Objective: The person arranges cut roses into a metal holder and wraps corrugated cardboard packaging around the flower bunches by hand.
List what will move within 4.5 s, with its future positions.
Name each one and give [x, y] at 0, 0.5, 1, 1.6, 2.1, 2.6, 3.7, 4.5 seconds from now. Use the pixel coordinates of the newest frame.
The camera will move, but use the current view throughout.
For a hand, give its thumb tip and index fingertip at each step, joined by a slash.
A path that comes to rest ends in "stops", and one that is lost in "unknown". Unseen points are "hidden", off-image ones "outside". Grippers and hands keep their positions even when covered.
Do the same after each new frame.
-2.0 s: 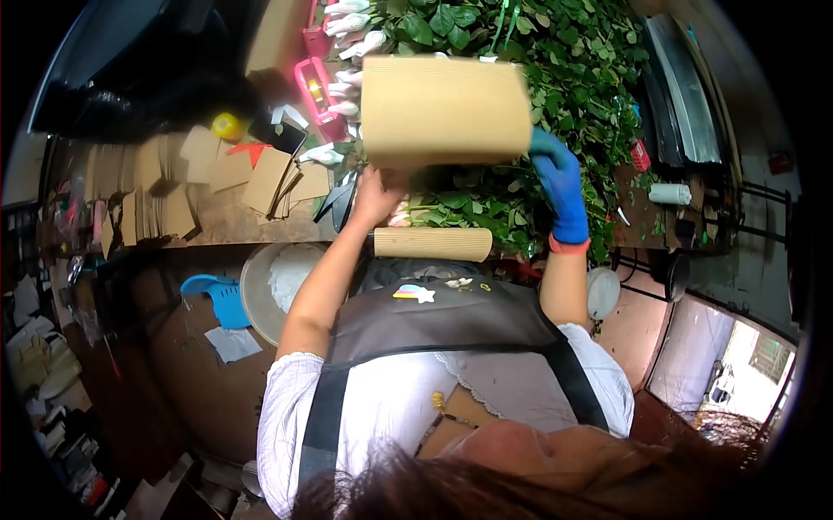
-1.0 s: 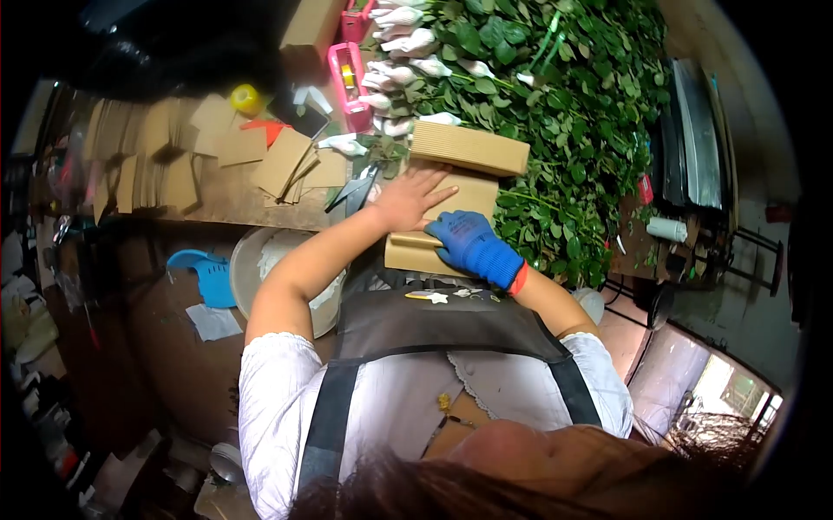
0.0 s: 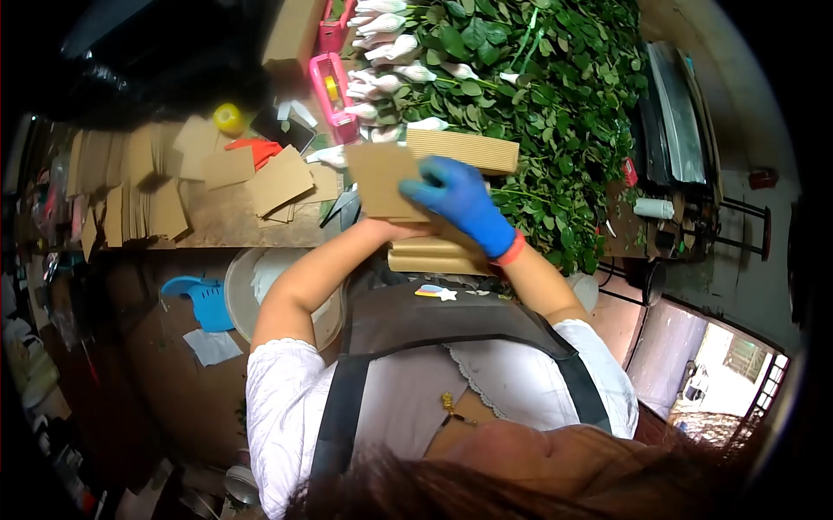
curled corrugated cardboard sheet: [456, 182] [456, 195] [454, 195] [455, 195] [450, 201] [455, 199] [456, 192] [455, 187]
small flat cardboard divider: [384, 179] [428, 200] [424, 205] [431, 202] [431, 203] [435, 203] [442, 194] [444, 190]
white-capped rose with leafy stem: hidden hidden hidden hidden [551, 142] [598, 111] [521, 236] [512, 228]
white-capped rose with leafy stem: hidden hidden hidden hidden hidden hidden [566, 123] [597, 83]
left hand: [438, 229]/[444, 200] [436, 220]/[441, 191] [423, 216]/[422, 211] [426, 218]/[428, 212] [424, 224]/[427, 208] [423, 225]/[427, 210] [426, 237]/[428, 221] [427, 238]/[428, 220]
right hand: [409, 192]/[415, 176] [443, 199]/[447, 204] [442, 201]/[457, 202] [559, 145]/[558, 141] [601, 166]/[603, 145] [622, 142]/[626, 124] [588, 136]/[587, 124] [610, 91]/[611, 76]

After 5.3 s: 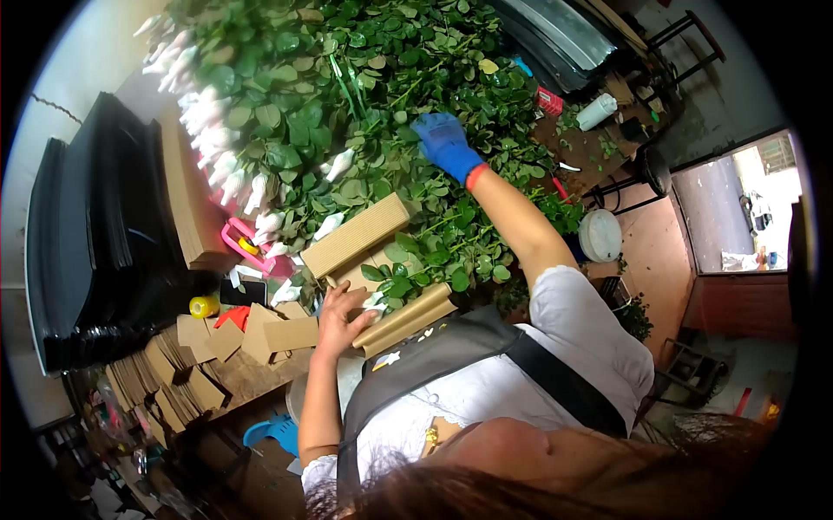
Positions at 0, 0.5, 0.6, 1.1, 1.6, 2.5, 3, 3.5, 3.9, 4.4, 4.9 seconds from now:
white-capped rose with leafy stem: [410, 133] [424, 119] [424, 132] [435, 245] [440, 255] hidden hidden hidden hidden hidden hidden
white-capped rose with leafy stem: hidden hidden hidden hidden hidden hidden hidden [467, 149] [514, 114] [436, 247] [423, 252]
left hand: [375, 314]/[367, 296] [372, 305]/[370, 294] [372, 307]/[370, 296] [367, 300]/[336, 268] [371, 300]/[362, 282] [361, 287]/[343, 268] [364, 288]/[356, 269] [364, 288]/[355, 269] stops
right hand: [420, 139]/[417, 134] [435, 117]/[433, 105] [436, 131]/[431, 122] [451, 247]/[446, 245] [444, 190]/[441, 179] [447, 233]/[439, 231] [453, 177]/[447, 171] [474, 163]/[466, 152] [531, 113]/[520, 104] [453, 239]/[437, 224] [377, 267]/[382, 257]

